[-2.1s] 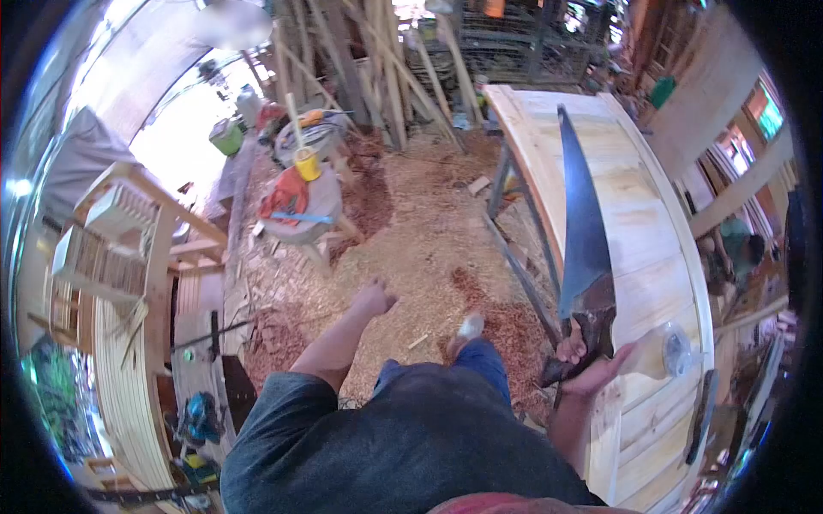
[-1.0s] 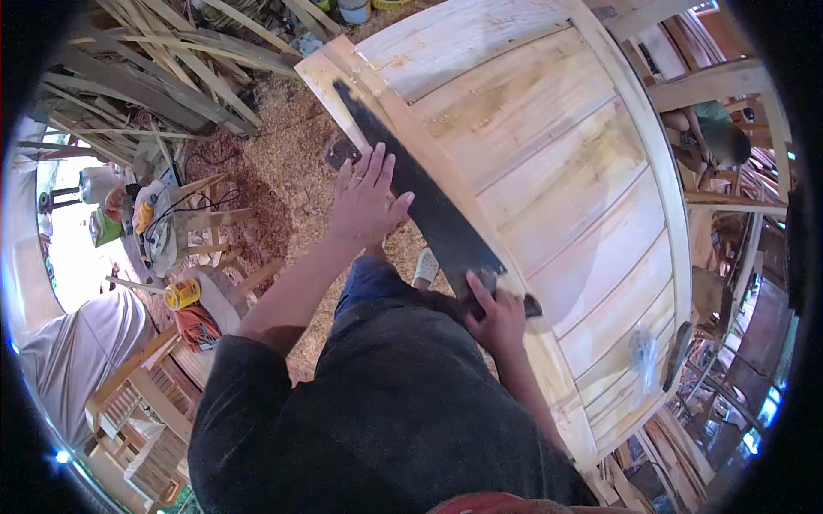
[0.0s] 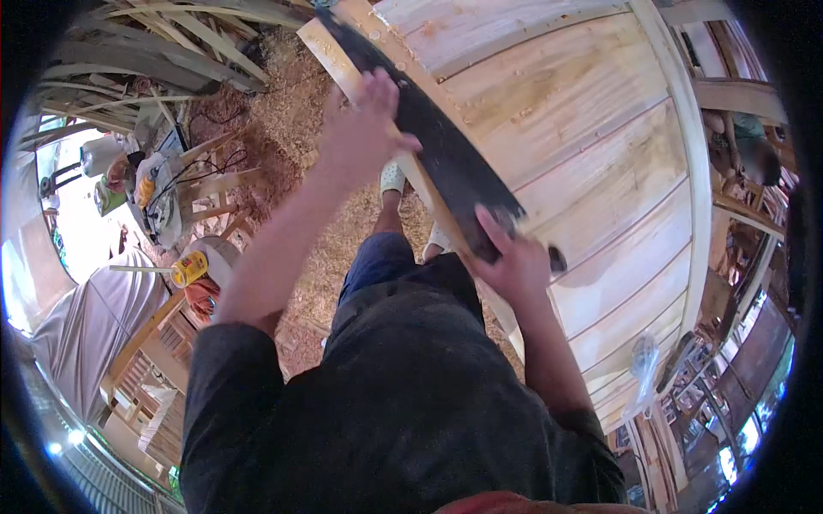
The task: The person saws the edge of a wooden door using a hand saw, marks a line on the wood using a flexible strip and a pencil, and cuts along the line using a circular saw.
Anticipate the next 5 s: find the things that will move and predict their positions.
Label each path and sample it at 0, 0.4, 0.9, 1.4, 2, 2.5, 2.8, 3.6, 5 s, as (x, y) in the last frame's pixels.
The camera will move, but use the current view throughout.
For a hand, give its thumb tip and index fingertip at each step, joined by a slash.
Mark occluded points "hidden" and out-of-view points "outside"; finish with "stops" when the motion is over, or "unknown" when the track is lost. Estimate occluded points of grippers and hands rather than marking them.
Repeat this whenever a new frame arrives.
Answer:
hand saw with dark handle: (435, 141) (443, 149) (422, 119) (416, 120) (414, 130) (414, 127) (401, 104) (369, 62) outside
left hand: (417, 142)/(388, 82) (424, 145)/(397, 87) (404, 113)/(380, 66) (395, 115)/(380, 68) (399, 134)/(391, 88) (392, 134)/(393, 95) (377, 108)/(378, 75) (339, 63)/(336, 30) (197, 53)/(194, 60)
right hand: (476, 256)/(480, 209) (480, 262)/(486, 217) (470, 241)/(475, 192) (459, 246)/(460, 190) (451, 276)/(457, 224) (449, 254)/(448, 201) (431, 232)/(432, 175) (401, 165)/(401, 108) outside

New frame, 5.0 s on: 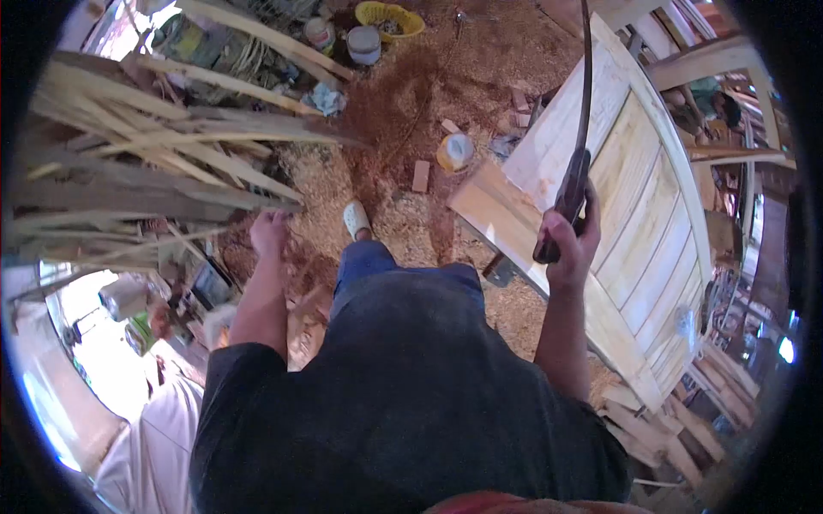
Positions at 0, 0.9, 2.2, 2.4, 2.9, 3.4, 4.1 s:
hand saw with dark handle: (580, 144) (640, 49) (633, 43) (624, 37) (582, 2) (598, 24) (610, 33)
left hand: (281, 210)/(275, 216) (320, 63)/(321, 58) (635, 35)/(648, 49) (621, 27)/(639, 47) outside/(601, 19) (603, 19)/(621, 49) (612, 35)/(634, 63)
right hand: (551, 220)/(575, 179) (623, 45)/(623, 54) outside/(610, 16) outside/(592, 7) outside outside outside

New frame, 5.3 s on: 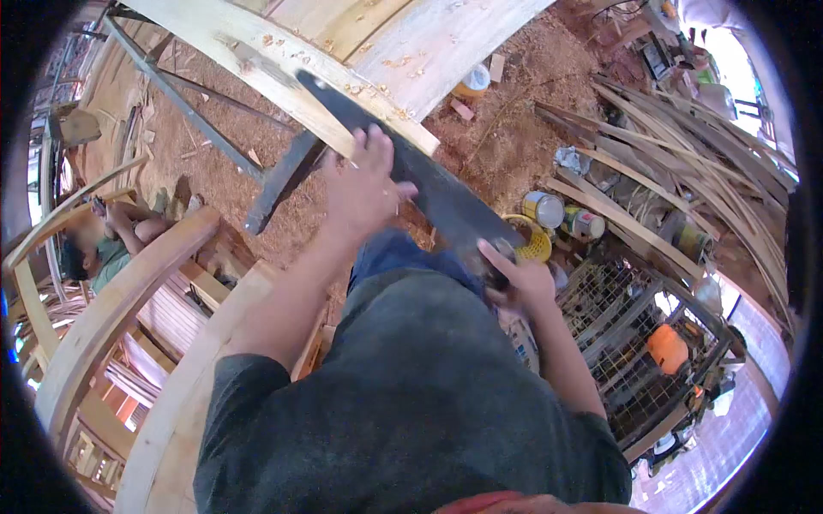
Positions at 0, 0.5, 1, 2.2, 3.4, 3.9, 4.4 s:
hand saw with dark handle: (422, 177) (413, 174) (385, 146) (354, 123) (394, 157) (405, 163) (393, 166)
left hand: (412, 188)/(384, 138) (395, 173)/(365, 126) (368, 151)/(343, 105) (335, 132)/(327, 107) (383, 174)/(377, 146) (387, 176)/(384, 143) (366, 183)/(363, 148)
right hand: (486, 292)/(482, 247) (481, 278)/(470, 232) (448, 260)/(438, 206) (417, 238)/(412, 183) (454, 282)/(449, 231) (469, 286)/(460, 237) (467, 286)/(457, 235)

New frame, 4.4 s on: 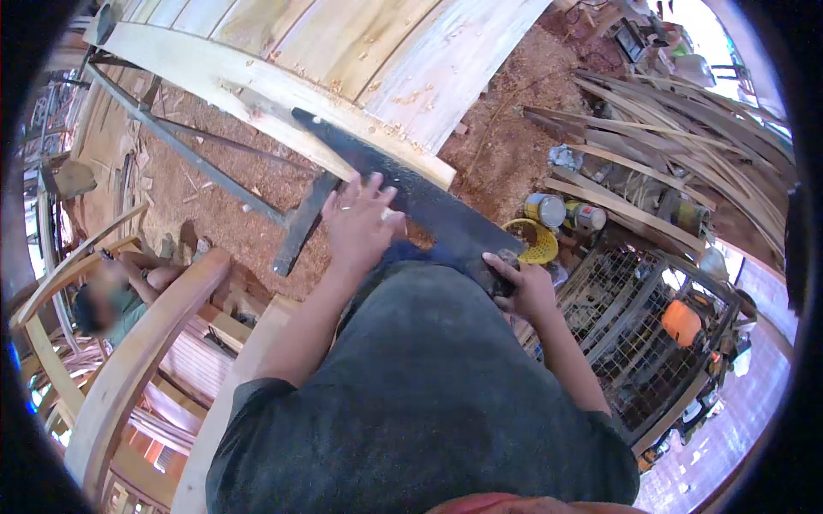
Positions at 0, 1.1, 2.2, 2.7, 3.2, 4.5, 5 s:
hand saw with dark handle: (418, 199) (663, 147) outside outside outside hidden hidden
left hand: (395, 219)/(387, 185) (552, 99)/(545, 65) outside outside outside unknown
right hand: (496, 298)/(484, 255) (654, 217)/(668, 200) (658, 34)/(659, 15) outside unknown

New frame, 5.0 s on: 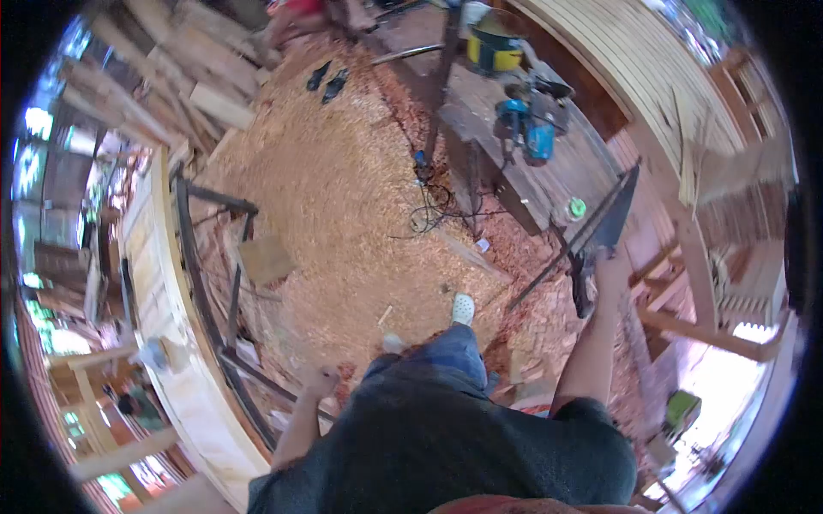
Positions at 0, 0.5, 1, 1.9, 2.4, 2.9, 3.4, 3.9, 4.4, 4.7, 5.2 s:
red pencil: hidden hidden (132, 301) (245, 455) outside outside outside outside outside stops
left hand: (337, 373)/(335, 376) (305, 335)/(307, 333) (304, 398)/(308, 402) (385, 412)/(393, 406) (460, 452)/(463, 444) (440, 471)/(447, 462) outside outside outside outside outside

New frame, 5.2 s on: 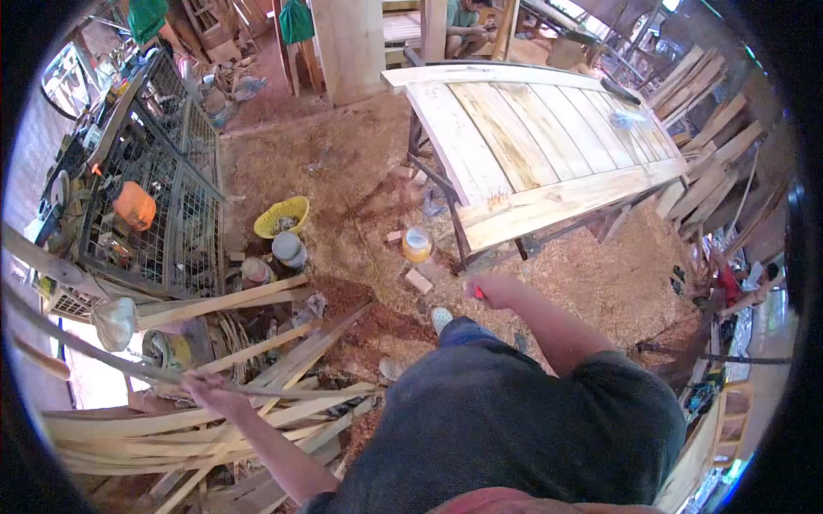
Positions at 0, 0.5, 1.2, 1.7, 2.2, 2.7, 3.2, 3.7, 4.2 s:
red pencil: (478, 293) (538, 207) (539, 169) (538, 192) (517, 125) (481, 202) (478, 231) (476, 239) (477, 244)
long thin wooden strip: (161, 375) (287, 256) (282, 40) outside (473, 131) (447, 149) (425, 137) (423, 128) (422, 130)
left hand: (182, 384)/(200, 380) (125, 127)/(179, 119) outside outside (384, 78)/(392, 65) (416, 109)/(431, 105) (422, 139)/(437, 136) (388, 66)/(386, 67) (387, 71)/(386, 73)
right hand: (476, 298)/(473, 293) (524, 197)/(526, 193) (530, 156)/(532, 156) (538, 171)/(544, 181) (505, 127)/(530, 102) (463, 196)/(486, 198) (466, 228)/(488, 227) (466, 237)/(489, 234) (477, 243)/(488, 240)

